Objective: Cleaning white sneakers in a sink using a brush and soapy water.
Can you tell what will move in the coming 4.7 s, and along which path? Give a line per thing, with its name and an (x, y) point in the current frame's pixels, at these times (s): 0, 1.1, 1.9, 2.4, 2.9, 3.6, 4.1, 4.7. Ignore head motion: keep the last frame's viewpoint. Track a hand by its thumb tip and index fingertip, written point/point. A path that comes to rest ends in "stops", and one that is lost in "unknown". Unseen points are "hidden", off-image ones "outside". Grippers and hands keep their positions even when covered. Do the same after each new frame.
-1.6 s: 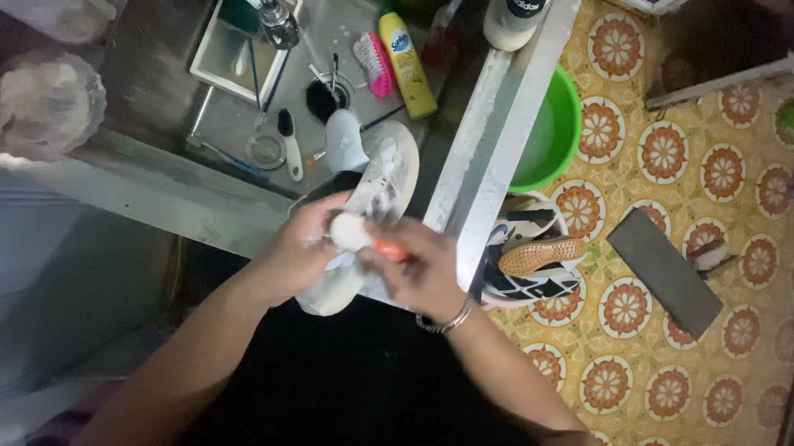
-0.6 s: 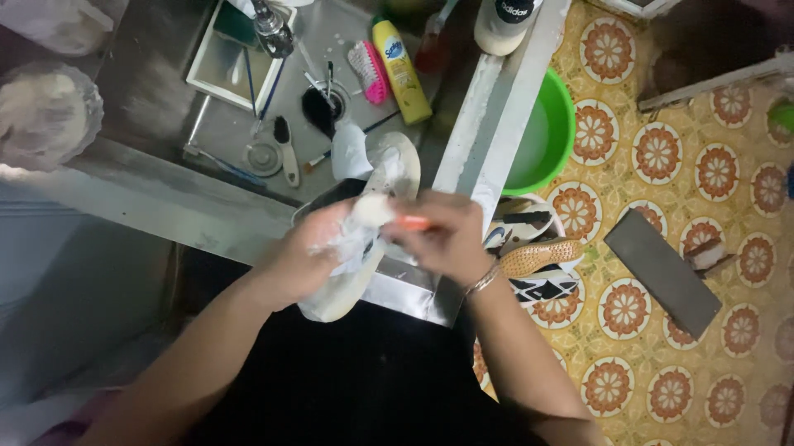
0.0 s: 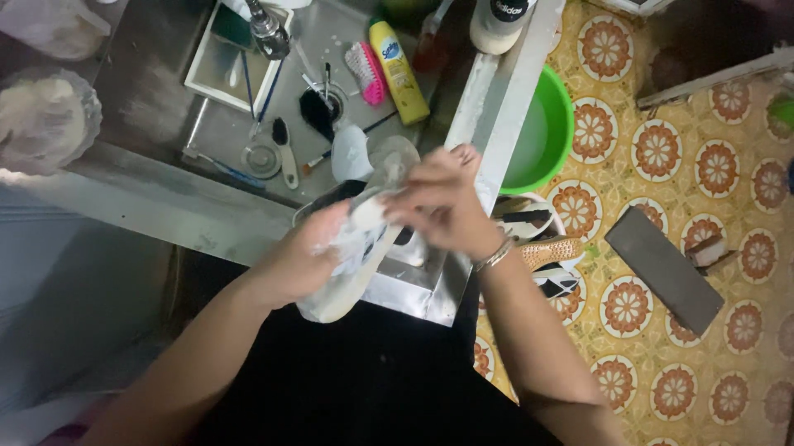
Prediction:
white sneaker with black stripes: (360, 232) (366, 233) (367, 232) (367, 224) (364, 229) (370, 218) (363, 223) (362, 219)
white brush with orange handle: (387, 208) (411, 198) (392, 222) (371, 241) (398, 205) (378, 236) (382, 229) (375, 239)
left hand: (348, 248)/(364, 204) (359, 244)/(369, 209) (358, 241)/(374, 209) (366, 244)/(378, 212) (362, 244)/(372, 206) (349, 246)/(351, 203) (352, 238)/(366, 196) (349, 241)/(364, 189)
right hand: (387, 224)/(384, 209) (410, 206)/(410, 194) (396, 225)/(392, 221) (378, 247)/(372, 238) (403, 211)/(401, 211) (384, 241)/(380, 239) (397, 230)/(390, 230) (386, 244)/(380, 245)

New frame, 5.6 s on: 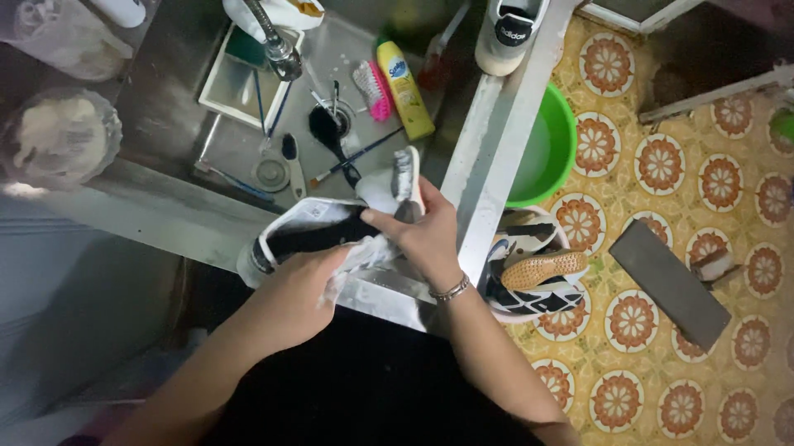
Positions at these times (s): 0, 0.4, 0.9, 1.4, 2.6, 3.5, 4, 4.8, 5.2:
white sneaker with black stripes: (329, 235) (324, 237) (328, 246) (333, 249) (339, 257) (307, 247) (303, 250) (309, 254) (318, 242)
white brush with orange handle: (411, 186) (397, 191) (380, 273) (425, 224) (424, 223) (434, 223) (397, 247) (410, 222) (372, 256)
left hand: (326, 290)/(353, 248) (338, 296)/(353, 250) (312, 215)/(348, 225) (314, 267)/(356, 236) (338, 257)/(365, 256) (352, 292)/(368, 263) (352, 294)/(368, 262) (371, 291)/(364, 254) (381, 289)/(391, 262)
right hand: (368, 215)/(396, 179) (391, 213)/(418, 165) (373, 271)/(360, 243) (426, 245)/(435, 214) (415, 236)/(423, 221) (426, 230)/(429, 220) (412, 248)/(413, 230) (408, 238)/(412, 218) (390, 260)/(388, 235)

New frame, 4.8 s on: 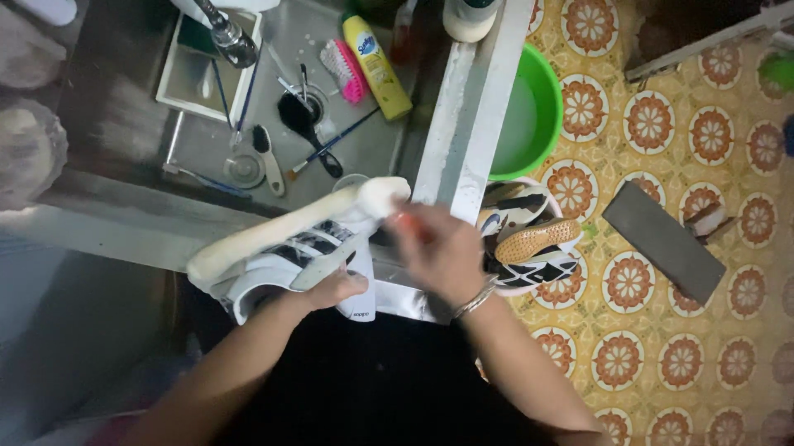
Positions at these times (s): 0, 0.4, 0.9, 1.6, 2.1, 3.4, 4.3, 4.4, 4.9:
white sneaker with black stripes: (298, 251) (306, 239) (311, 245) (320, 244) (339, 235) (308, 180) (317, 76) (316, 74) (325, 89)
white brush with orange handle: (392, 211) (354, 249) (410, 215) (382, 208) (305, 275) (459, 165) (375, 62) (373, 62) (384, 75)
left hand: (364, 283)/(355, 247) (374, 281)/(382, 252) (392, 288)/(386, 228) (400, 284)/(395, 225) (406, 289)/(404, 245) (334, 190)/(351, 172) (198, 59)/(209, 59) (162, 27)/outside outside
right hand: (390, 227)/(393, 206) (373, 252)/(370, 226) (403, 228)/(406, 218) (375, 222)/(380, 200) (317, 282)/(319, 259) (443, 185)/(453, 169) (321, 86)/(343, 54) (323, 78)/(341, 56) (337, 90)/(355, 78)

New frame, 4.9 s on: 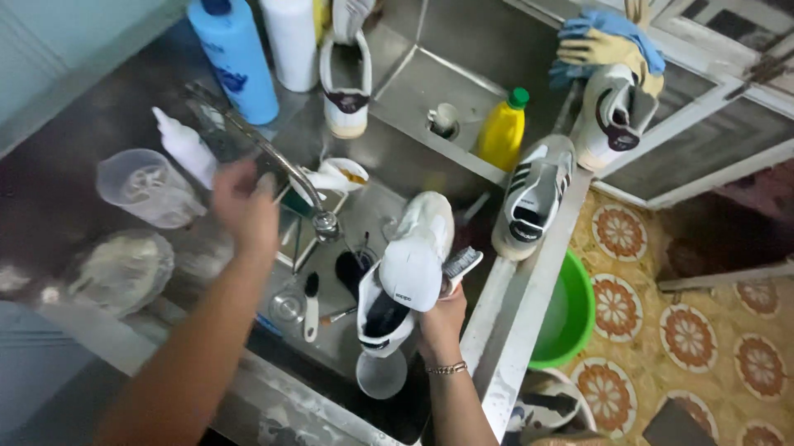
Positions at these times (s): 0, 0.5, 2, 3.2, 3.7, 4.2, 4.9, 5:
white sneaker with black stripes: (404, 273) (404, 300) (412, 208) (390, 211) (418, 226) (349, 205) (375, 236) (377, 248)
black long-handled brush: (350, 273) (350, 273) hidden (468, 340) (428, 269) (411, 287) (388, 312) (395, 303)
left hand: (270, 179)/(246, 164) (369, 311)/(406, 329) (376, 240)/(408, 240) (373, 236)/(396, 229) (387, 246)/(416, 252) (368, 249)/(385, 255) (348, 246)/(379, 250) (346, 256)/(382, 267)
right hand: (415, 277)/(431, 267) (437, 283)/(432, 271) (409, 319)/(406, 307) (496, 400)/(491, 364) (423, 302)/(424, 289) (395, 308)/(394, 292) (394, 357)/(397, 327) (399, 342)/(399, 318)

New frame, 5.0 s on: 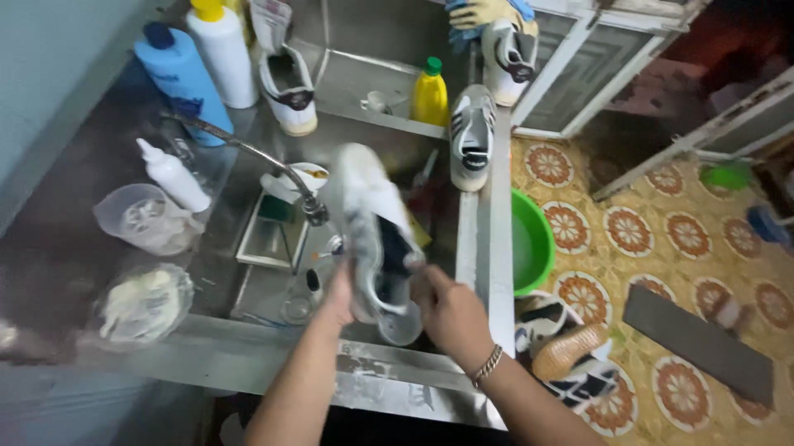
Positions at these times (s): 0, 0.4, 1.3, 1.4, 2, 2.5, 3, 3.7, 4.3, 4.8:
white sneaker with black stripes: (372, 233) (393, 239) (392, 246) (366, 235) (404, 248) (359, 229) (347, 233) (340, 235) (362, 243) (380, 240)
black long-handled brush: (402, 256) (404, 250) (410, 283) (397, 306) (400, 306) (402, 306) (423, 332) (414, 317) (446, 299) (412, 303)
left hand: (346, 246)/(381, 250) (366, 250)/(394, 249) (361, 265)/(379, 265) (346, 263)/(372, 261) (379, 272)/(394, 267) (346, 250)/(367, 245) (328, 257)/(375, 250) (314, 247)/(350, 238) (342, 249)/(380, 252) (356, 248)/(390, 248)
right hand: (415, 290)/(408, 271) (423, 281)/(418, 265) (425, 310)/(416, 281) (415, 331)/(406, 308) (422, 277)/(420, 254) (431, 315)/(423, 295) (443, 336)/(438, 331) (435, 317)/(434, 316) (487, 334)/(480, 321) (426, 332)/(425, 316)

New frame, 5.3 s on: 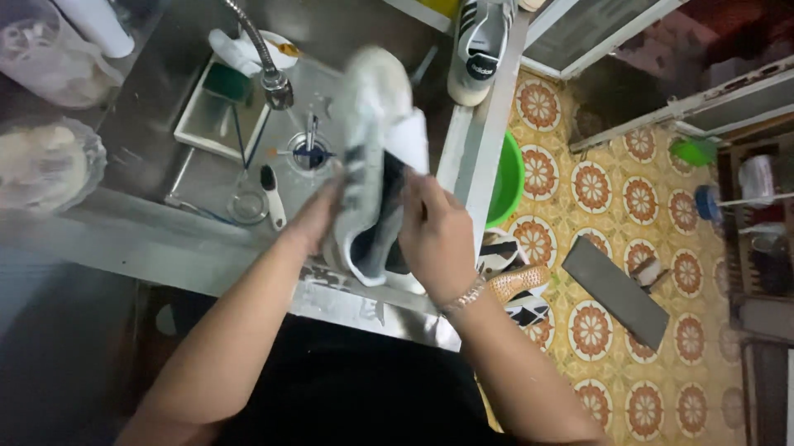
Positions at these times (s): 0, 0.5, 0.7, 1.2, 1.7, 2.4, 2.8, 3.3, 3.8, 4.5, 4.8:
white sneaker with black stripes: (376, 167) (353, 149) (368, 169) (334, 149) (355, 151) (309, 291) (301, 310) (296, 309) (306, 300) stops
black long-handled brush: (397, 186) (368, 211) (392, 186) (366, 234) (388, 181) (350, 280) (294, 306) (280, 312) (309, 299) (309, 303) (320, 307)
left hand: (334, 166)/(358, 173) (328, 168)/(353, 173) (338, 177)/(361, 178) (308, 152)/(340, 155) (321, 153)/(349, 154) (303, 220)/(302, 234) (277, 354)/(277, 274) (267, 351)/(272, 281) stops
right hand: (402, 206)/(403, 211) (383, 238)/(382, 227) (395, 222)/(394, 221) (383, 261)/(380, 243) (398, 219)/(403, 222) (384, 294)/(381, 287) (341, 318)/(303, 307) (342, 334)/(293, 311) (369, 308)/(322, 295) (357, 313)/(322, 306) (362, 313)/(339, 306)

